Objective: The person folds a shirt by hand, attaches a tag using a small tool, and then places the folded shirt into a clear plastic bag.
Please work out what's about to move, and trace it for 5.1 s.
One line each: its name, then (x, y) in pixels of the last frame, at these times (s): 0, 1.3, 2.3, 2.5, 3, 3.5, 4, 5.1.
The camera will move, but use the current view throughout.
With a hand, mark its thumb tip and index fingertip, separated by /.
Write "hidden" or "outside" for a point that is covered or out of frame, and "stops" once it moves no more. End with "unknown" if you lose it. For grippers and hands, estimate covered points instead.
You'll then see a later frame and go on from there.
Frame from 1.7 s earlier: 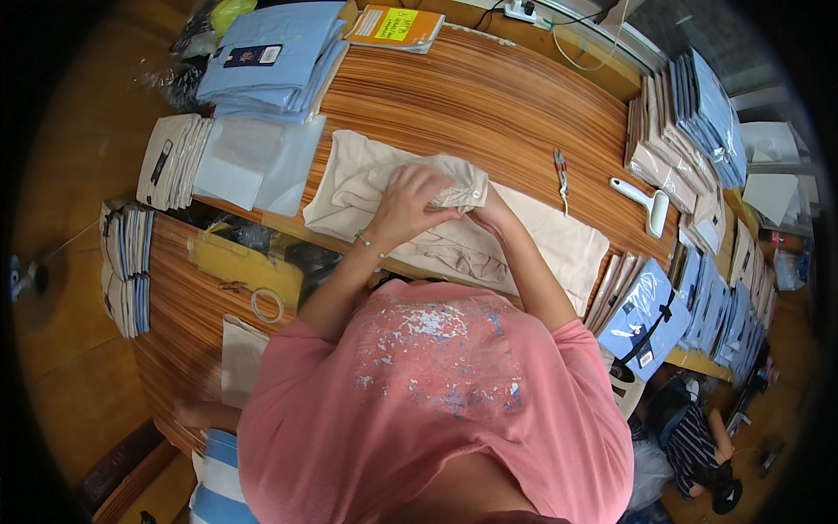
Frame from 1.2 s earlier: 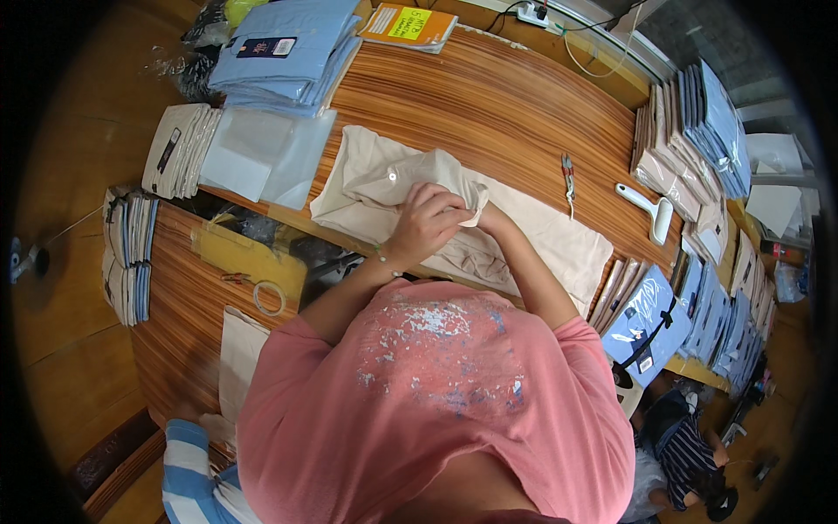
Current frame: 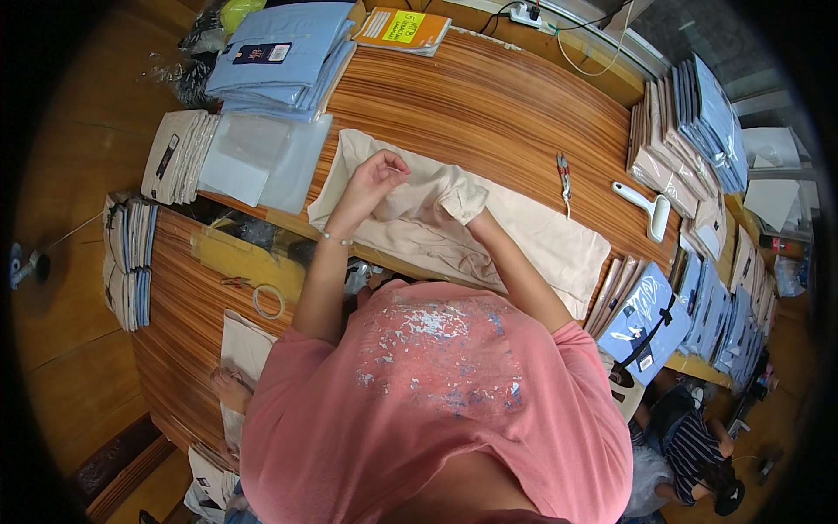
left hand: (407, 179)/(404, 168) (413, 191)/(416, 188) (414, 192)/(415, 192) (417, 207)/(417, 207) (424, 203)/(425, 202) (426, 193)/(425, 189) (430, 200)/(428, 198) (428, 194)/(427, 181)
right hand: (434, 192)/(431, 180) (435, 204)/(430, 191) (478, 226)/(475, 210) (493, 240)/(493, 220) (485, 212)/(484, 196) (483, 214)/(480, 198) (485, 215)/(484, 212) (476, 187)/(477, 176)

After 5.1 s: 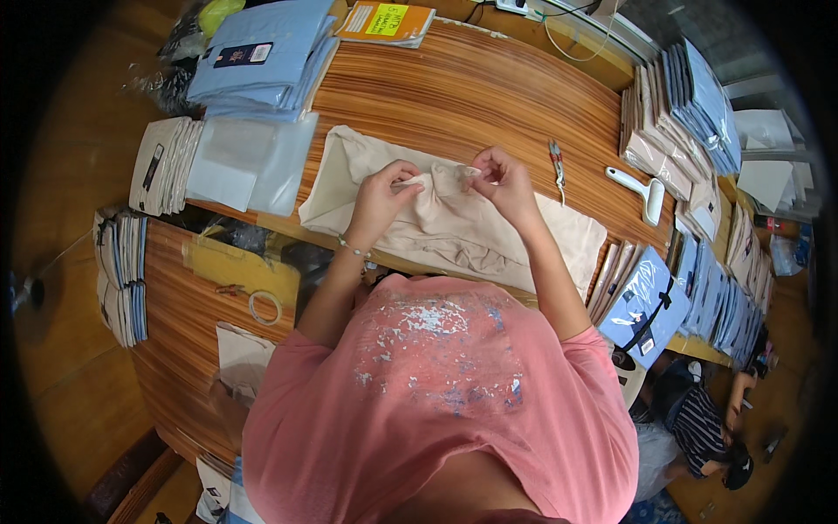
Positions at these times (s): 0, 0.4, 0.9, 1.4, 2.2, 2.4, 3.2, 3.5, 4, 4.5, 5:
small thread snips: (557, 160) (557, 160) (557, 160) (557, 160) (557, 160) (557, 160) (492, 156) (441, 190) (438, 188) (508, 165) (612, 183)
left hand: (421, 188)/(419, 175) (427, 189)/(426, 175) (434, 194)/(433, 184) (427, 188)/(424, 182) (437, 186)/(435, 182) (431, 184)/(431, 179) (417, 180)/(416, 184) (423, 188)/(422, 193) (426, 191)/(423, 196) (377, 215)/(379, 205) (392, 156)/(392, 152)
right hand: (470, 179)/(471, 168) (439, 185)/(440, 179) (444, 194)/(449, 182) (441, 194)/(446, 186) (447, 189)/(451, 180) (449, 183)/(457, 172) (494, 167)/(500, 154) (439, 199)/(448, 183) (437, 197)/(444, 182) (505, 171)/(512, 166) (489, 159)/(475, 145)

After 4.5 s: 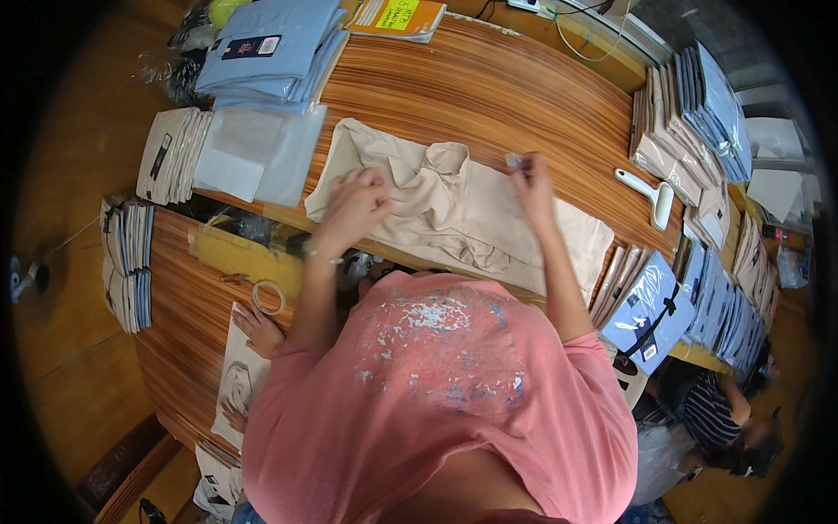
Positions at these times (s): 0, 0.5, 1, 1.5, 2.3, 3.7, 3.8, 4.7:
small thread snips: (517, 162) (622, 186) (622, 186) (622, 186) (622, 186) (622, 186) (622, 186) (612, 183)
left hand: (382, 208)/(385, 199) (400, 150)/(400, 146) (388, 137)/(366, 150) (377, 144)/(364, 137) (513, 232)/(532, 212) (507, 236)/(506, 230) (509, 234)/(507, 229) (508, 243)/(503, 242)
right hand: (514, 169)/(521, 164) (497, 156)/(484, 142) (530, 259)/(528, 251) (541, 208)/(543, 211) (587, 249)/(602, 244) (533, 262)/(538, 237) (534, 261)/(539, 237) (603, 184)/(612, 179)

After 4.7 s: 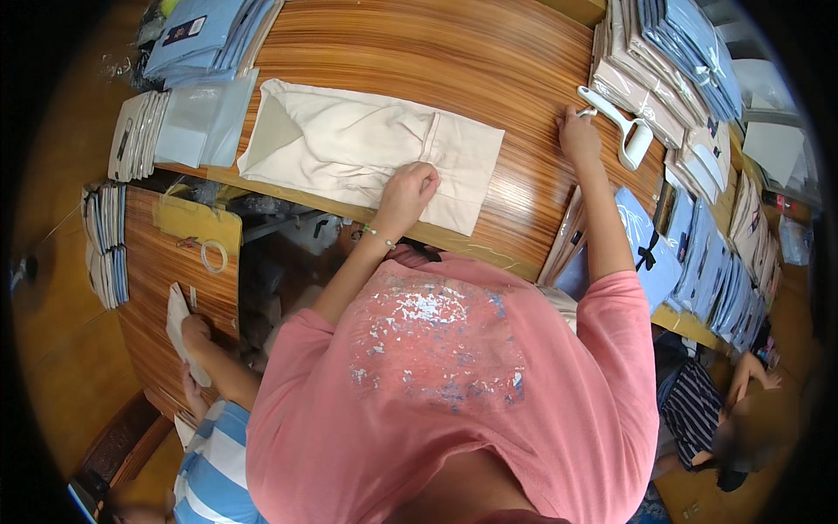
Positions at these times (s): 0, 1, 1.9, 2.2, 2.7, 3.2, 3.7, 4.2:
beige shirt: (376, 149) (372, 149) (371, 151) (369, 153) (369, 151) (357, 148) (359, 155) (425, 163)
small thread snips: (571, 118) (453, 182) (488, 158) (550, 146) (560, 153) stops
left hand: (437, 182)/(432, 181) (434, 188)/(429, 185) (398, 225)/(390, 219) (413, 190)/(404, 189) (361, 243)/(361, 220) (464, 228)/(455, 176) (448, 226)/(455, 203) (364, 121)/(368, 115)
right hand: (561, 120)/(572, 115) (464, 189)/(468, 181) (496, 171)/(503, 161) (543, 154)/(547, 140) (513, 156)/(497, 139) (492, 157)/(455, 148) (487, 178)/(468, 171) (455, 111)/(466, 101)

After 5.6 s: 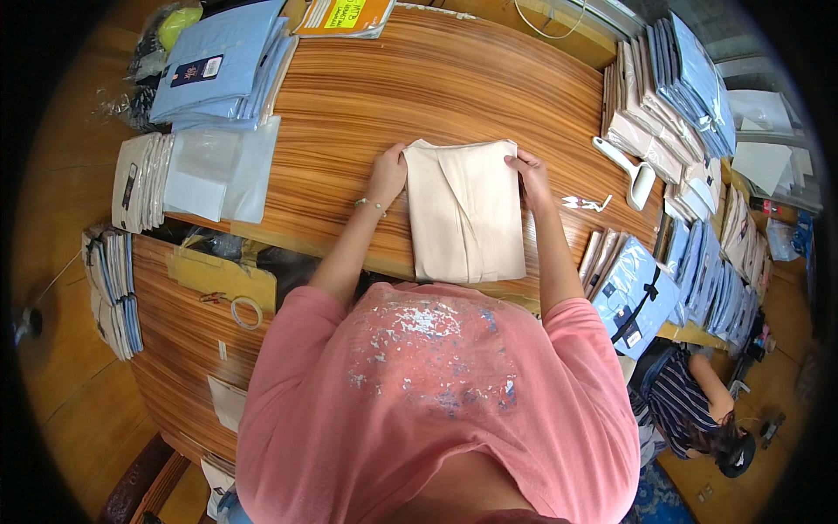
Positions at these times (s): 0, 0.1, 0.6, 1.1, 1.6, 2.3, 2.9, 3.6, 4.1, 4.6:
small thread snips: (579, 203) (579, 203) (579, 203) (579, 203) (579, 203) (579, 203) (579, 203) (579, 203) (583, 201) (551, 215)
left hand: (404, 152)/(405, 146) (406, 152)/(406, 152) (416, 160)/(401, 156) (480, 240)/(485, 221) (452, 283)/(452, 282) (466, 268)/(466, 242) (459, 267)/(456, 263) (479, 260)/(473, 252) (474, 256)/(471, 253) (471, 258)/(468, 256)
right hand: (506, 158)/(502, 151) (507, 158)/(504, 150) (503, 156)/(503, 147) (499, 154)/(506, 146) (497, 153)/(502, 144) (494, 151)/(501, 143) (500, 151)/(509, 143) (503, 149)/(519, 143) (579, 196)/(587, 193) (552, 223)/(559, 218)

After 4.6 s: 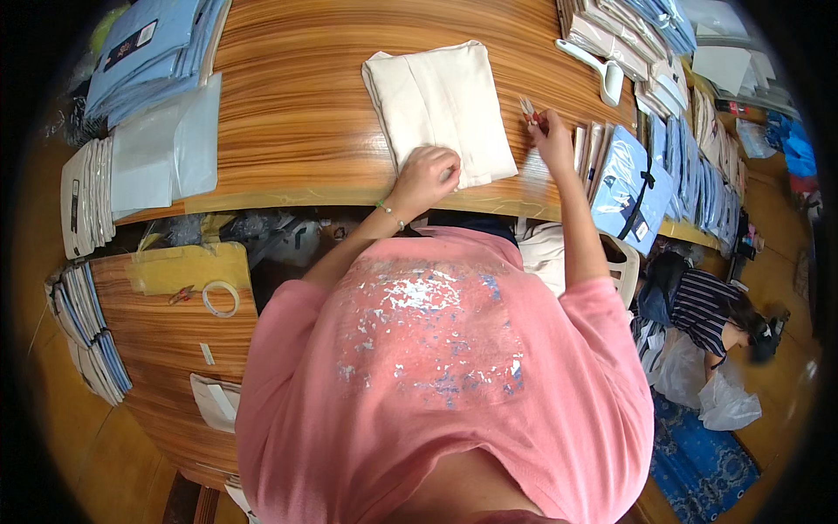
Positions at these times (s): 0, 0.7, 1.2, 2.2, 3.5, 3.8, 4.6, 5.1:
beige shirt: (439, 115) (441, 114) (440, 116) (442, 121) (444, 121) (440, 128) stops
small thread snips: (530, 115) (473, 182) (503, 167) (544, 131) (563, 86) (563, 86) (509, 80) (460, 123)
left hand: (457, 169)/(453, 168) (456, 174)/(454, 169) (449, 217)/(453, 208) (396, 130)/(386, 117) (374, 186)/(394, 180) (381, 148)/(391, 139) (449, 70)/(447, 69) (450, 74)/(447, 73)
right hand: (532, 125)/(538, 120) (469, 190)/(480, 182) (489, 174)/(502, 173) (532, 136)/(541, 132) (507, 198)/(492, 184) (543, 130)/(542, 118) (495, 89)/(499, 78) (448, 126)/(441, 117)

